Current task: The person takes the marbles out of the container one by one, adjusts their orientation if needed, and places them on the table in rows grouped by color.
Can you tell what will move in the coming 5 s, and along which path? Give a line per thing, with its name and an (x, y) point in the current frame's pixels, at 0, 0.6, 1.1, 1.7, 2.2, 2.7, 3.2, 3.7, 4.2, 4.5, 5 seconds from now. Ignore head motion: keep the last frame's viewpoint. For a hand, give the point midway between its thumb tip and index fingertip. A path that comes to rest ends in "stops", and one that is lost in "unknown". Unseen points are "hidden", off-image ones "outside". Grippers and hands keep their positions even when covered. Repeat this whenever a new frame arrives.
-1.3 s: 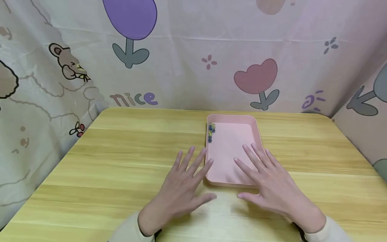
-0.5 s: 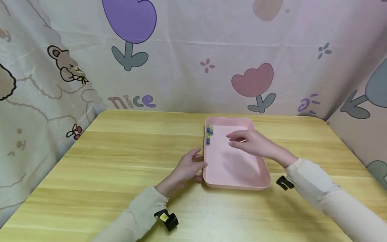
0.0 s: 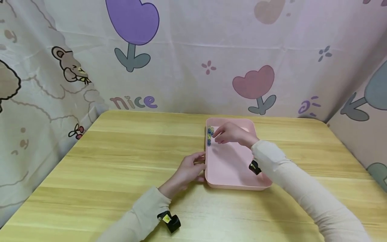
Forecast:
dark blue glass marble: (209, 144) (209, 144) (208, 144) (209, 139) (213, 128) (220, 130) (223, 128) (218, 138) (222, 147) (219, 156) (208, 187)
right hand: (212, 139) (208, 143) (206, 146) (206, 140) (211, 129) (218, 132) (222, 132) (217, 141) (221, 150) (217, 160) (206, 191)

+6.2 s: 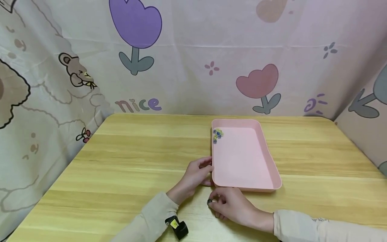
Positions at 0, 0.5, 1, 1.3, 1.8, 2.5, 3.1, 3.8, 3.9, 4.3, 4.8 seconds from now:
right hand: (205, 207) (205, 208) (205, 207) (204, 207) (203, 205) (205, 205) (214, 212) (225, 176) (227, 169) (228, 145) (219, 131)

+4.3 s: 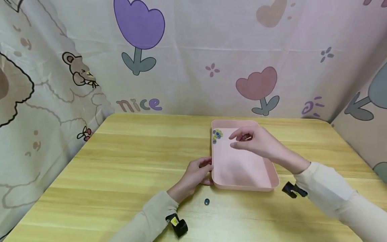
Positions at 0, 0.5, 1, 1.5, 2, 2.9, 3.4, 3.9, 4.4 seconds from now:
dark blue glass marble: (215, 142) (215, 142) (215, 142) (215, 142) (214, 141) (215, 141) (220, 134) (223, 125) (229, 128)
right hand: (228, 144) (219, 131) (216, 134) (215, 137) (212, 141) (212, 142) (216, 135) (220, 125) (225, 130)

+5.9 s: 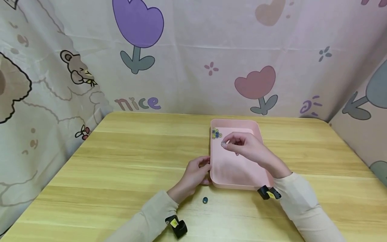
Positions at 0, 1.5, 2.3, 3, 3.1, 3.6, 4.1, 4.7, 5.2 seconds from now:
dark blue glass marble: (223, 144) (230, 156) (227, 185) (223, 203) (222, 202) (219, 199) stops
right hand: (220, 147) (225, 160) (223, 189) (219, 208) (218, 207) (214, 204) stops

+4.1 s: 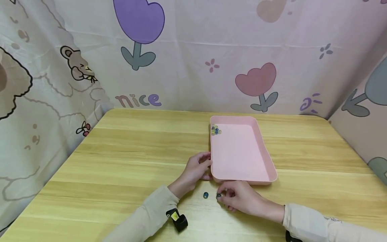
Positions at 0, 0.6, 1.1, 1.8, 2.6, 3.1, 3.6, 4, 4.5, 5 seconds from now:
right hand: (214, 202) (214, 202) (214, 201) (226, 204) (226, 153) (216, 124) (213, 125) (213, 128) (214, 132) (214, 133)

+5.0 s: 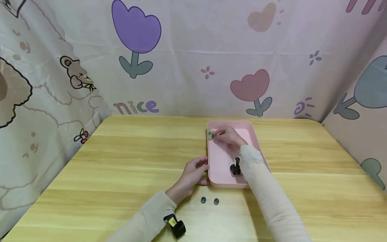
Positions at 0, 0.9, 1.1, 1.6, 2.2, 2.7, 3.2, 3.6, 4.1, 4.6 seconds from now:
blue swirled glass marble: (213, 136) (213, 136) (212, 136) (212, 137) (215, 131) (217, 129) (219, 138) (221, 138) (225, 145) (223, 161)
right hand: (211, 138) (209, 140) (209, 140) (210, 138) (213, 134) (214, 131) (215, 140) (218, 142) (223, 148) (220, 167)

